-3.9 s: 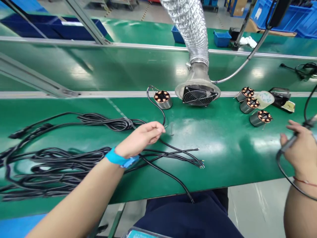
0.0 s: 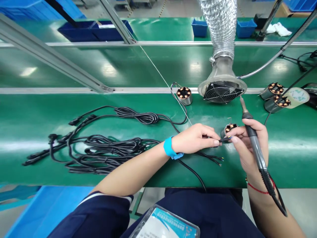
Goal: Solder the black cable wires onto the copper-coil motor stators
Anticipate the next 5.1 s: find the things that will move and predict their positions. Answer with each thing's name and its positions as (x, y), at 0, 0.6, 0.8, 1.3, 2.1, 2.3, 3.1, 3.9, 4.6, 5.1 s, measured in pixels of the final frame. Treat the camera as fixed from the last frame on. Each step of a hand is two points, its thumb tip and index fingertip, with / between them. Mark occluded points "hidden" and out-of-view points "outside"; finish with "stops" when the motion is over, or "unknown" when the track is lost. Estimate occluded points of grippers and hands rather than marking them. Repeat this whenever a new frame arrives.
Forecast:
soldering iron: (253, 138) (249, 136) (251, 136) (259, 135) (254, 142) (251, 141) (254, 139) (248, 130) (246, 133) (255, 156)
bundled black power cable: (114, 145) (115, 145) (116, 145) (119, 145) (126, 142) (127, 142) (128, 142) (121, 143) (119, 144) (123, 143)
thin silver solder wire: (162, 78) (163, 76) (166, 72) (168, 77) (174, 85) (174, 86) (174, 87) (167, 85) (171, 79) (179, 87)
left hand: (220, 145)/(221, 147) (228, 136)/(221, 137) (228, 137)/(223, 141) (221, 120)/(221, 123) (221, 120)/(220, 123) (221, 120)/(221, 123) (222, 119)/(221, 122) (221, 120)/(221, 120) (221, 123)/(222, 127) (220, 124)/(221, 128)
right hand: (231, 138)/(243, 122) (227, 140)/(240, 122) (229, 141)/(242, 126) (247, 131)/(253, 116) (249, 143)/(247, 138) (248, 144)/(245, 138) (250, 144)/(249, 135) (234, 129)/(240, 115) (230, 128)/(240, 116) (243, 154)/(250, 144)

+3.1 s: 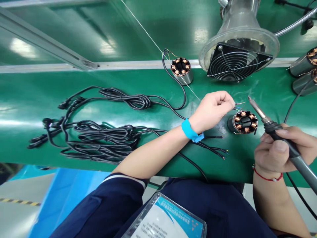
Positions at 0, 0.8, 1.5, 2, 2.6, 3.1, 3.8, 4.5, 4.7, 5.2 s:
soldering iron: (282, 138) (271, 123) (267, 125) (278, 162) (269, 160) (270, 160) (271, 131) (269, 133) (268, 130) (270, 137)
bundled black power cable: (108, 132) (96, 135) (92, 136) (101, 135) (105, 135) (106, 135) (103, 136) (96, 137) stops
thin silver solder wire: (161, 51) (149, 48) (152, 33) (168, 51) (173, 57) (172, 58) (165, 52) (173, 42) (176, 39) (169, 42)
left hand: (232, 104)/(231, 109) (231, 105)/(231, 105) (230, 109)/(232, 115) (228, 111)/(230, 117) (229, 110)/(230, 117) (229, 110)/(230, 118) (231, 110)/(231, 117) (239, 115)/(242, 122) (239, 118)/(245, 120) (233, 113)/(235, 118)
right hand: (273, 143)/(273, 131) (249, 119)/(263, 99) (243, 118)/(261, 100) (258, 154)/(274, 144) (250, 156)/(258, 145) (251, 153)/(255, 145) (249, 127)/(268, 104) (244, 124)/(268, 103) (245, 122)/(268, 102) (246, 132)/(266, 111)

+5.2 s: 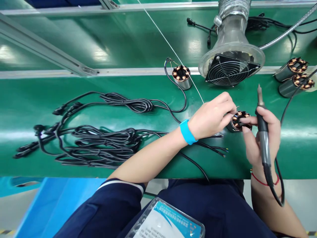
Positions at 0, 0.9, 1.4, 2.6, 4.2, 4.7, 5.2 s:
soldering iron: (263, 131) (267, 129) (276, 147) hidden (262, 163) (269, 138) (269, 131)
bundled black power cable: (106, 136) (115, 136) (115, 136) (116, 135) (114, 136) (112, 137) (109, 138)
thin silver solder wire: (174, 53) (170, 60) (172, 64) (176, 75) (176, 75) (174, 74) (166, 65)
left hand: (230, 112)/(232, 117) (227, 116)/(230, 120) (227, 116)/(230, 121) (227, 116)/(229, 120) (227, 116)/(229, 120) (227, 116)/(229, 119) (231, 120)/(233, 122)
right hand: (242, 129)/(258, 109) (244, 123)/(266, 107) (259, 141)/(278, 128) unknown

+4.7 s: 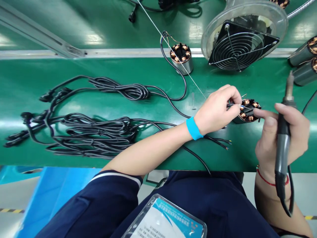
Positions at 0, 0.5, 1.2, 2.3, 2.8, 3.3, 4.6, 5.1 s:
soldering iron: (284, 129) (283, 121) (275, 121) (285, 129) (283, 160) (279, 159) (280, 161) (293, 150)
copper-coil motor stator: (248, 111) (249, 113) (250, 113) (253, 113) stops
bundled black power cable: (99, 124) (93, 125) (93, 124) (105, 126) (114, 126) (117, 126) stops
thin silver solder wire: (172, 50) (161, 33) (168, 21) (177, 39) (183, 55) (184, 59) stops
left hand: (233, 105)/(236, 108) (239, 109)/(240, 111) (244, 109)/(242, 113) (239, 115)/(240, 118) (238, 111)/(240, 117) (240, 109)/(240, 117) stops
right hand: (261, 121)/(278, 103) (258, 115)/(282, 97) (248, 117)/(273, 97) (263, 124)/(285, 105) (269, 164)/(284, 147) (263, 164)/(276, 148) (260, 158)/(273, 145) unknown

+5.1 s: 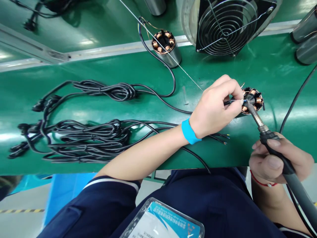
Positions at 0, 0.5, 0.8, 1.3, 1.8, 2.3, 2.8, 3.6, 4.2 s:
soldering iron: (299, 141) outside outside (287, 104) (283, 106) (291, 99) (271, 96) (270, 103) (268, 103)
copper-coil motor stator: (251, 102) (251, 102) (251, 102) (250, 101) (250, 101) (247, 102) (245, 110) stops
bundled black power cable: (92, 130) (91, 130) (87, 130) (78, 130) (76, 130) (68, 132) (62, 130) (46, 139) (53, 138)
thin silver solder wire: (161, 46) (160, 44) (152, 34) (138, 16) (134, 11) (114, 0) outside outside outside
left hand: (237, 98)/(237, 107) (237, 98)/(236, 106) (234, 99)/(236, 106) (236, 100)/(237, 107) (235, 101)/(237, 107) (229, 110)/(234, 99) (234, 96)/(226, 101) (240, 101)/(229, 103) (252, 99)/(234, 105)

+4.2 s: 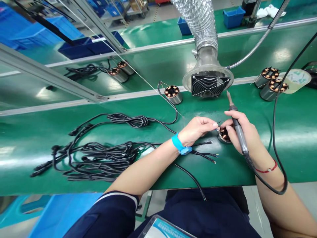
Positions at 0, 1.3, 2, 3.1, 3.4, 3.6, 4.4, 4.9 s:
soldering iron: (238, 128) (239, 136) (242, 133) (243, 133) (239, 135) (237, 133) (236, 132) (239, 131)
copper-coil motor stator: (225, 135) (227, 131) stops
bundled black power cable: (106, 151) (110, 148) (117, 148) (116, 149) (111, 149) (111, 148) stops
thin silver solder wire: (141, 76) (157, 79) (147, 86) stops
left hand: (223, 126)/(216, 130) (217, 132)/(217, 134) (219, 132)/(219, 133) (219, 133)/(226, 125) (219, 131)/(215, 136) (220, 132)/(215, 136) (219, 131)/(216, 136) (223, 133)/(216, 135)
right hand: (228, 128)/(224, 114) (226, 134)/(226, 126) (228, 135)/(230, 120) (229, 134)/(230, 121) (225, 136)/(226, 121) (224, 134)/(225, 120) (223, 135)/(222, 123) (225, 135)/(227, 121)

